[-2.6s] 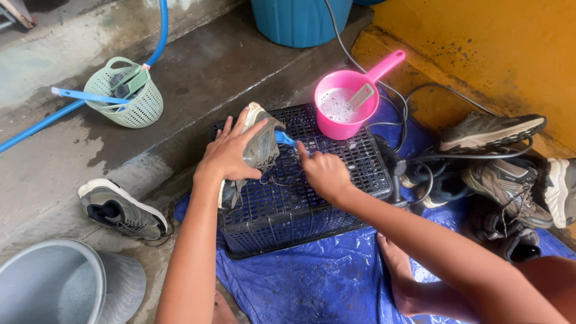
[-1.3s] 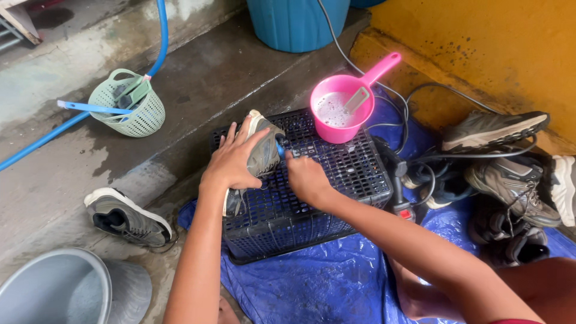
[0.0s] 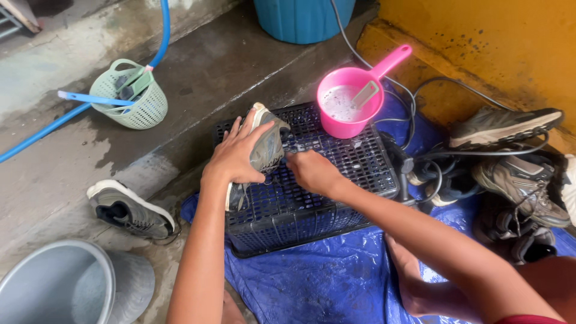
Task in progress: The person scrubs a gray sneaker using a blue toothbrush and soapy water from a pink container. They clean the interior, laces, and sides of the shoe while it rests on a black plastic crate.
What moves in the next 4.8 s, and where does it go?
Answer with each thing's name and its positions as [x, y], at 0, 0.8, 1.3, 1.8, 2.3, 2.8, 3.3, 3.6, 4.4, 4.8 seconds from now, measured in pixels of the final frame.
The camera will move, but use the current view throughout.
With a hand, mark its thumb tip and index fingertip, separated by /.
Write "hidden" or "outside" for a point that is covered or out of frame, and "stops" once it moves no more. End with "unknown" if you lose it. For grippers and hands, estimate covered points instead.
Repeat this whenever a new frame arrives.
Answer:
blue toothbrush: [289, 157] [293, 140] [299, 141] [301, 146] [301, 144] [298, 144] [292, 139] [296, 156] [291, 159] [293, 154]
right hand: [289, 164]/[288, 163] [306, 155]/[300, 137] [316, 154]/[310, 139] [314, 160]/[311, 145] [315, 157]/[313, 145] [309, 153]/[307, 143] [301, 146]/[301, 138] [307, 167]/[306, 159] [291, 163]/[292, 166] [296, 158]/[298, 159]

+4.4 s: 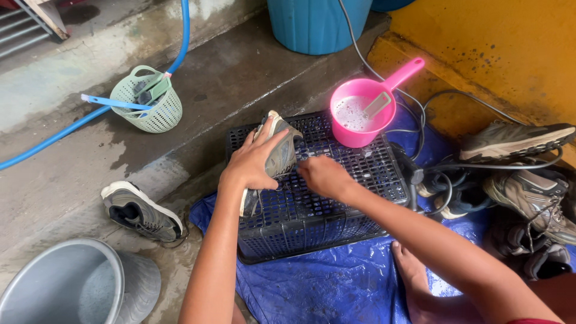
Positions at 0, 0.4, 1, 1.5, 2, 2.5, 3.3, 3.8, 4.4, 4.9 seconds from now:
gray sneaker with white sole: [275, 159] [275, 160] [274, 160] [274, 159] [273, 158] [274, 159] [277, 161] [278, 162] [258, 155] [279, 143]
blue toothbrush: [300, 167] [302, 162] [300, 159] [306, 152] [301, 147] [301, 145] [308, 154] [302, 147] [299, 165] [296, 172]
left hand: [270, 187]/[287, 132] [270, 186]/[287, 131] [270, 187]/[286, 131] [270, 186]/[286, 132] [269, 186]/[286, 132] [271, 187]/[286, 133] [272, 187]/[288, 133] [272, 189]/[288, 133] [243, 174]/[215, 128] [278, 131]/[261, 113]
right hand: [300, 171]/[301, 174] [305, 167]/[307, 168] [302, 167]/[303, 162] [314, 161]/[316, 159] [305, 151]/[307, 149] [306, 147]/[308, 145] [316, 162]/[319, 160] [310, 152]/[310, 148] [298, 166]/[295, 166] [299, 173]/[299, 167]

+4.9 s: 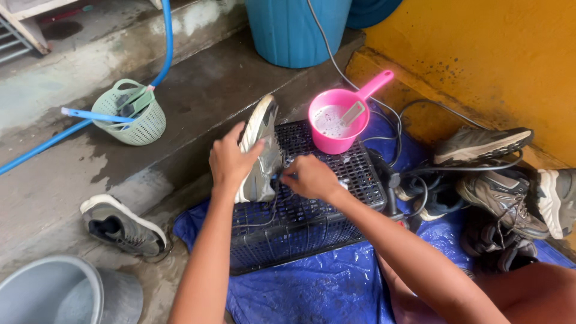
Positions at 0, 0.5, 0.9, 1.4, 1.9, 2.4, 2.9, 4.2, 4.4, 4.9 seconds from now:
blue toothbrush: [278, 179] [280, 191] [280, 180] [274, 181] [280, 177] [279, 199] [290, 181] [308, 178] [307, 175] [309, 179]
left hand: [259, 140]/[243, 124] [272, 151]/[259, 120] [272, 152]/[257, 119] [271, 153]/[257, 119] [270, 152]/[255, 119] [273, 156]/[258, 120] [284, 172]/[257, 118] stops
right hand: [281, 180]/[281, 175] [281, 202]/[283, 204] [284, 188]/[285, 185] [283, 186]/[284, 189] [294, 191]/[293, 184] [284, 206]/[283, 202] [298, 184]/[306, 183] [331, 176]/[325, 173] [330, 175]/[325, 172] [322, 178]/[317, 176]

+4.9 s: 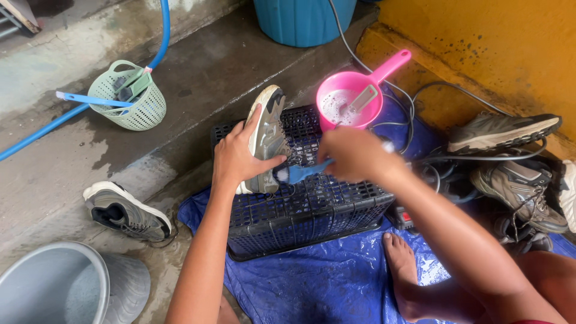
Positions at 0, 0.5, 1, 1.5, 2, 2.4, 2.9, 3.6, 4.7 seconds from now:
blue toothbrush: [315, 169] [436, 87] [353, 109] [329, 156] [285, 172] [296, 160] [283, 181] [293, 165] [296, 160]
left hand: [285, 161]/[259, 103] [284, 157]/[260, 104] [285, 161]/[260, 105] [274, 138]/[261, 105] [268, 136]/[263, 106] [267, 136]/[261, 106] [277, 142]/[261, 104] stops
right hand: [329, 168]/[323, 167] [461, 99]/[437, 83] [368, 116]/[370, 111] [350, 153]/[341, 153] [296, 190]/[289, 193] [304, 167]/[304, 162] [294, 190]/[294, 195] [306, 177]/[303, 168] [310, 166]/[308, 164]

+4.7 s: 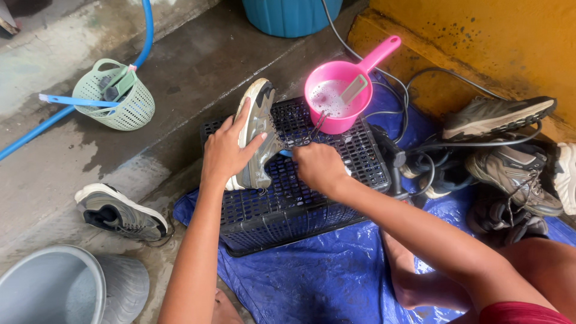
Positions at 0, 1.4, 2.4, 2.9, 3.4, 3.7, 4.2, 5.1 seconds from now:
blue toothbrush: [289, 154] [282, 176] [289, 155] [275, 174] [285, 157] [289, 153] [282, 163] [283, 166]
left hand: [264, 135]/[250, 99] [274, 139]/[263, 107] [276, 146]/[262, 105] [277, 146]/[261, 104] [280, 147]/[262, 105] [281, 159]/[261, 105] [272, 162]/[260, 105] [276, 159]/[260, 105]
right hand: [303, 159]/[301, 158] [289, 175]/[282, 177] [310, 172]/[293, 159] [287, 183]/[282, 185] [302, 174]/[291, 163] [302, 164]/[293, 157] [295, 173]/[287, 168] [297, 177]/[293, 173]

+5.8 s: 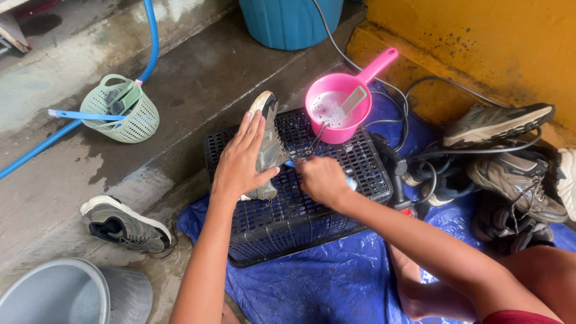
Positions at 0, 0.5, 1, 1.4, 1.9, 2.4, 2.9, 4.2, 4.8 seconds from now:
blue toothbrush: [293, 165] [284, 190] [291, 165] [284, 189] [289, 166] [284, 180] [291, 186] [283, 186] [293, 164]
right hand: [308, 181]/[303, 172] [292, 204]/[292, 203] [307, 182]/[304, 176] [296, 199]/[290, 193] [302, 174]/[296, 165] [298, 191]/[294, 183] [302, 190]/[297, 192] [284, 184]/[284, 197] [305, 172]/[300, 159]

